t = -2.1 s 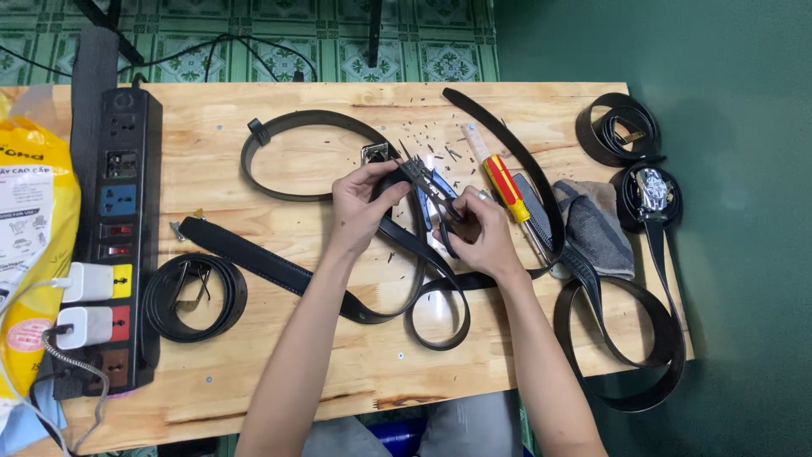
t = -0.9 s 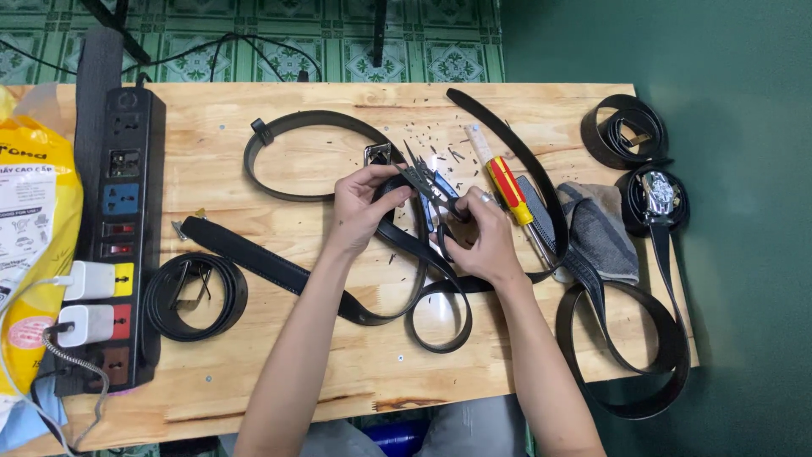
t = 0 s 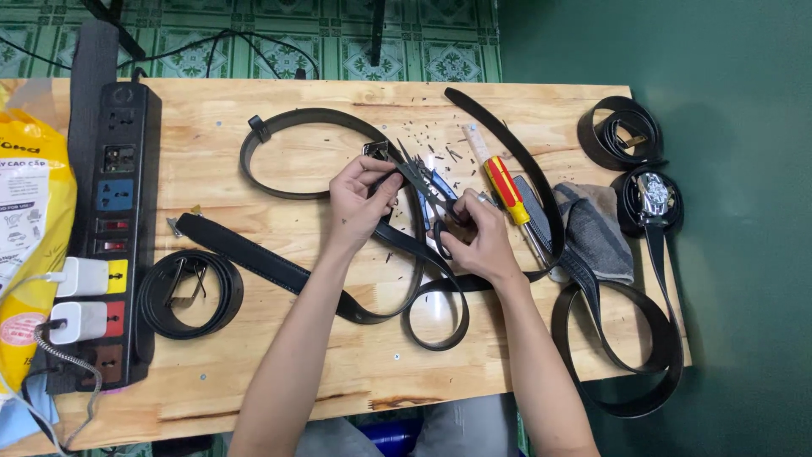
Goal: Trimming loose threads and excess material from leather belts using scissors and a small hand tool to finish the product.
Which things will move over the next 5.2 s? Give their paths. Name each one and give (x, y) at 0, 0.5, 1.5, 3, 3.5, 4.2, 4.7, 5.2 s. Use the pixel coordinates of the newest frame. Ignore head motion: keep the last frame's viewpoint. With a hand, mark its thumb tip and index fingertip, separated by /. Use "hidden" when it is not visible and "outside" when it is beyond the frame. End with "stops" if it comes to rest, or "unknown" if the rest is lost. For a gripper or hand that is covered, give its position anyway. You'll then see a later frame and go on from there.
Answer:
left hand: (399, 174)/(394, 166) (406, 176)/(401, 171) (413, 184)/(409, 180) (403, 174)/(396, 170) (401, 174)/(396, 168) (409, 182)/(404, 176) (409, 184)/(403, 180) (416, 189)/(409, 186)

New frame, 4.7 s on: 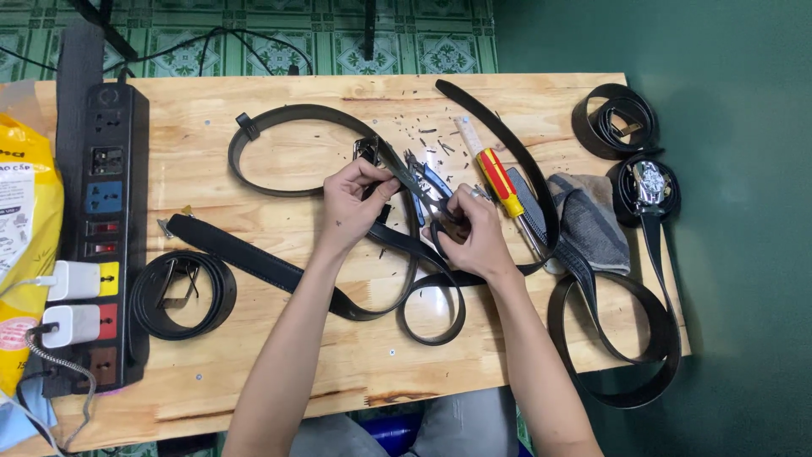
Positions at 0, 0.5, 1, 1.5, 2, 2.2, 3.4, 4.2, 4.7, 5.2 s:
black-handled scissors: (429, 201) (424, 200) (429, 202) (436, 201) (445, 185) (450, 185) (425, 212) stops
left hand: (398, 179)/(392, 175) (405, 184)/(398, 182) (410, 189)/(405, 184) (399, 178)/(395, 170) (410, 190)/(402, 172) (411, 188)/(403, 175) (409, 186)/(412, 185) stops
right hand: (437, 235)/(453, 219) (421, 237)/(452, 224) (426, 238)/(454, 220) (427, 229)/(452, 224) (431, 209)/(455, 171) (434, 209)/(439, 186) (422, 252)/(433, 236) (423, 245)/(432, 238) (421, 237)/(431, 242) (416, 240)/(431, 246)

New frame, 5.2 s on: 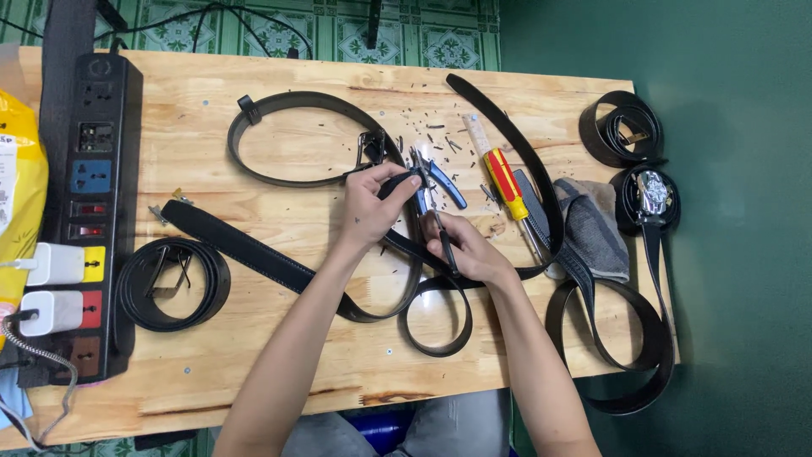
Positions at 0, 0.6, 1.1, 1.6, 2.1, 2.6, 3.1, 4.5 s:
black-handled scissors: (434, 211) (438, 214) (441, 216) (442, 216) (446, 218) (445, 218) (449, 220) (469, 209)
left hand: (418, 175)/(419, 182) (426, 180)/(425, 187) (429, 184)/(426, 191) (429, 183)/(428, 190) (437, 190)/(433, 195) (438, 188)/(435, 194) (439, 195)/(437, 200) (434, 189)/(437, 187)
right hand: (424, 239)/(437, 245) (426, 236)/(438, 245) (433, 241)/(442, 248) (428, 242)/(447, 246) (430, 243)/(445, 245) (425, 248)/(446, 249) (430, 249)/(443, 244) (467, 238)/(459, 235)

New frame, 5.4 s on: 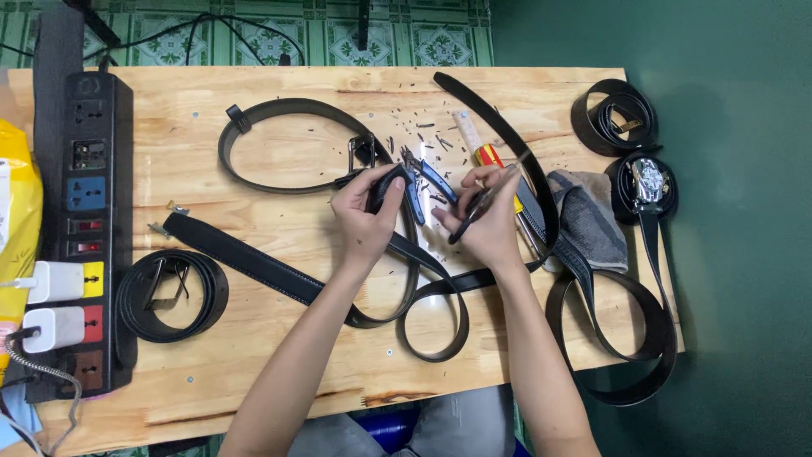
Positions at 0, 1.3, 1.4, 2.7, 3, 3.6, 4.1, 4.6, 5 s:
black-handled scissors: (483, 199) (434, 200) (435, 200) (421, 205) (422, 203) (427, 199) (425, 200) (422, 208) (422, 208)
left hand: (402, 176)/(402, 165) (402, 174)/(408, 161) (402, 174)/(408, 162) (410, 189)/(399, 181) (407, 186)/(395, 182) (405, 179)/(399, 176) (407, 181)/(404, 175) (412, 188)/(412, 183) (416, 190)/(408, 186)
right hand: (434, 209)/(482, 182) (419, 222)/(452, 211) (418, 223)/(451, 211) (411, 220)/(449, 217) (416, 213)/(451, 216) (426, 208)/(451, 218) (413, 215)/(448, 216) (408, 229)/(445, 218) (409, 229)/(448, 217)

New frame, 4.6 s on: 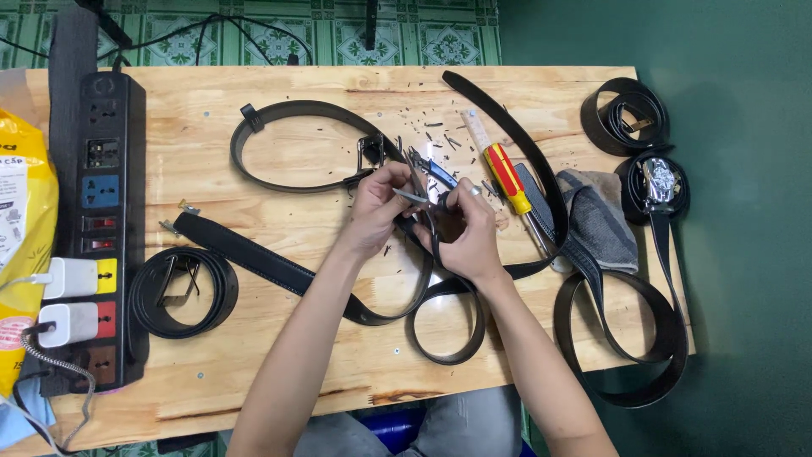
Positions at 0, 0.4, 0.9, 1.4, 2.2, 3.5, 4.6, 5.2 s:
black-handled scissors: (429, 204) (429, 204) (432, 202) (433, 199) (435, 196) (446, 181) stops
left hand: (419, 185)/(419, 179) (423, 186)/(415, 182) (415, 177)/(411, 178) (415, 175)/(411, 177) (410, 175)/(407, 165) (420, 179)/(426, 167) stops
right hand: (415, 225)/(451, 215) (415, 226)/(454, 214) (417, 223)/(459, 212) (420, 215)/(461, 217) (420, 217)/(460, 208) (460, 208)/(481, 195) stops

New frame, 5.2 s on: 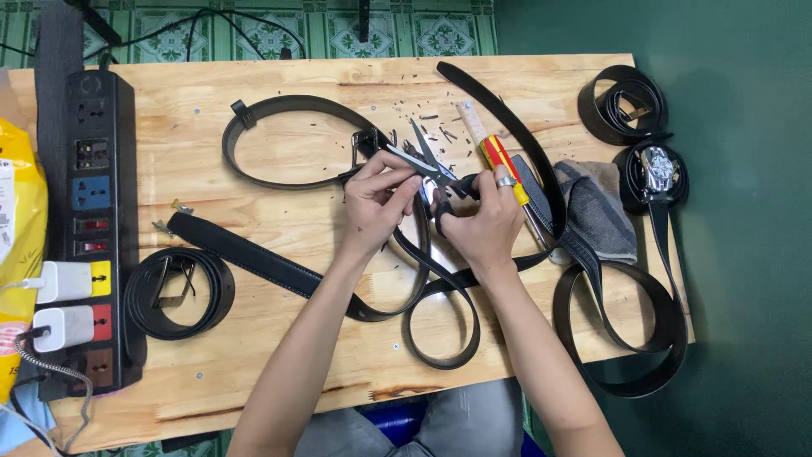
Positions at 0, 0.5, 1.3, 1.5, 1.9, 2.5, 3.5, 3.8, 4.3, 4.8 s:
left hand: (419, 177)/(420, 164) (416, 176)/(419, 162) (379, 156)/(378, 138) (380, 157)/(379, 139) (382, 157)/(382, 138) (385, 158)/(384, 140) (417, 175)/(416, 160) (416, 175)/(415, 160) (412, 171)/(411, 152) (413, 173)/(413, 153)
right hand: (456, 210)/(473, 195) (466, 205)/(476, 198) (448, 206)/(461, 201) (451, 211)/(460, 202) (456, 211)/(464, 203) (454, 209)/(465, 199) (451, 208)/(468, 195) (451, 207)/(469, 197) (441, 193)/(471, 199) (435, 197)/(470, 194)

